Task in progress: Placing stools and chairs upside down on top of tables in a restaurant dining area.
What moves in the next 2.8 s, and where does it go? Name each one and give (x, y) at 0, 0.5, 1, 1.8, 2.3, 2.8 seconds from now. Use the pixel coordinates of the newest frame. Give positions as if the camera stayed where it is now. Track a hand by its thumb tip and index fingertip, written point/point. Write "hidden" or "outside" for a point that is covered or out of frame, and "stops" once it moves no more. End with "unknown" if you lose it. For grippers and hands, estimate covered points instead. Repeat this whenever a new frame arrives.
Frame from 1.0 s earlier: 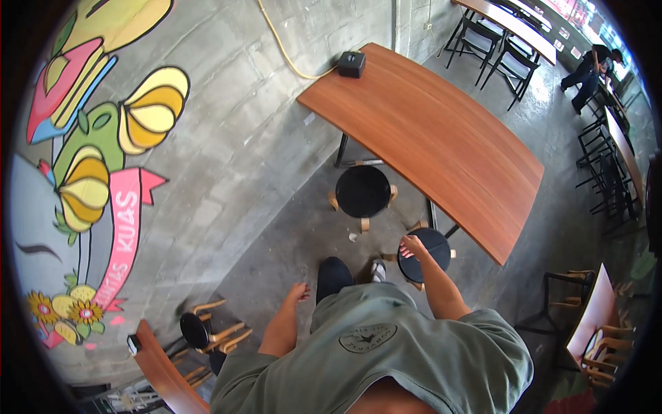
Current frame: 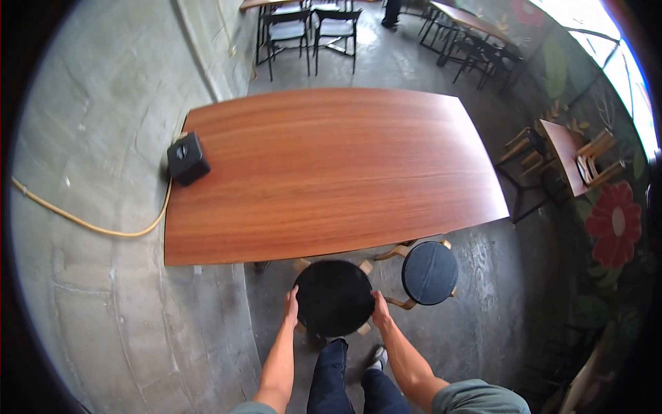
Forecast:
round black-seated stool with wooden legs: (334, 297) outside outside hidden outside (213, 300)
left hand: (295, 287)/(296, 288) (365, 402)/(385, 392) unknown
right hand: (374, 292)/(365, 293) (469, 369)/(453, 375) (541, 412)/(536, 407) (564, 366)/(557, 368) (436, 280)/(438, 298) (352, 220)/(353, 230)

